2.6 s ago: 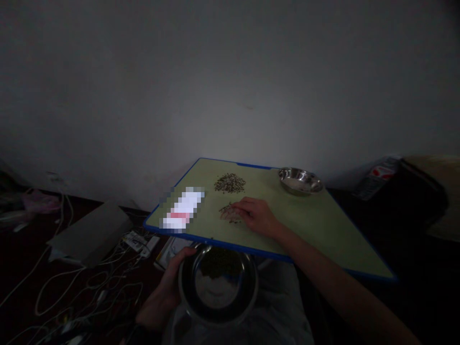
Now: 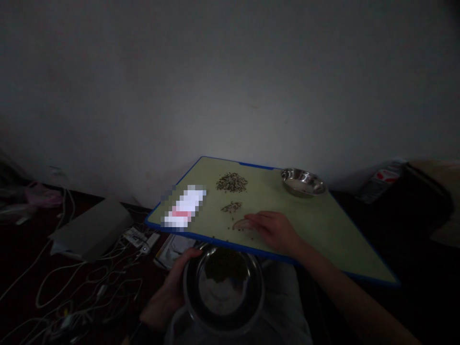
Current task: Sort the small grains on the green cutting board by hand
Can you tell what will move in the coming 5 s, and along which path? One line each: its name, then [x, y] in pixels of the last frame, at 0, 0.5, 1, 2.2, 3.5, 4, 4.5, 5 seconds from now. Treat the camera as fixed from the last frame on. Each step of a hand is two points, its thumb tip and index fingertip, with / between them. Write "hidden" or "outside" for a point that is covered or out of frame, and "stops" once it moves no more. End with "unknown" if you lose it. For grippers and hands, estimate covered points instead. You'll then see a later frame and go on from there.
clear pink plastic protractor: [244, 224] [247, 241] [251, 231] [225, 231] [241, 217] [240, 218] [243, 231] [241, 224]
right hand: [253, 223]/[243, 218] [263, 252]/[249, 240] [264, 237]/[252, 227] [232, 228]/[223, 222] [250, 215]/[241, 211] [248, 217]/[238, 213] [251, 230]/[242, 228] [248, 222]/[240, 222]

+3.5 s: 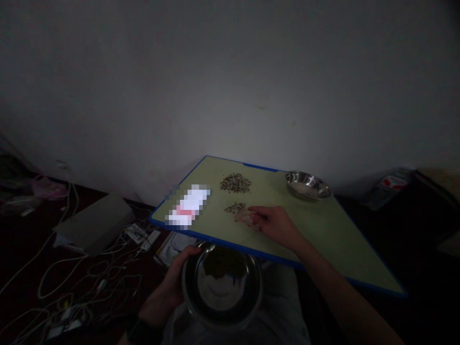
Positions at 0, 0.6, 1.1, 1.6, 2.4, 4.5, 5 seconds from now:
clear pink plastic protractor: [245, 218] [244, 219] [247, 232] [245, 224] [243, 219] [266, 211] [280, 202]
right hand: [254, 216]/[246, 212] [252, 219]/[243, 213] [256, 232]/[246, 229] [253, 224]/[245, 223] [249, 218]/[242, 220] [272, 206]/[269, 210] [285, 200]/[281, 200]

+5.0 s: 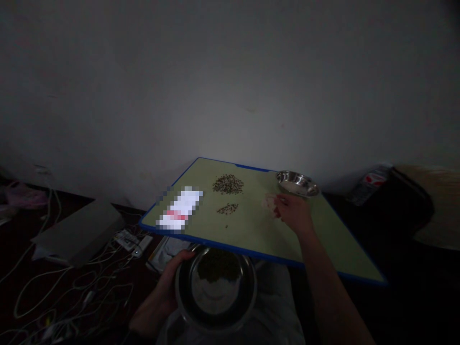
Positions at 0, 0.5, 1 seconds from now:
clear pink plastic protractor: [272, 202] [246, 219] [224, 238]
right hand: [276, 200]/[273, 200] [254, 217]/[247, 214] [233, 238]/[223, 232]

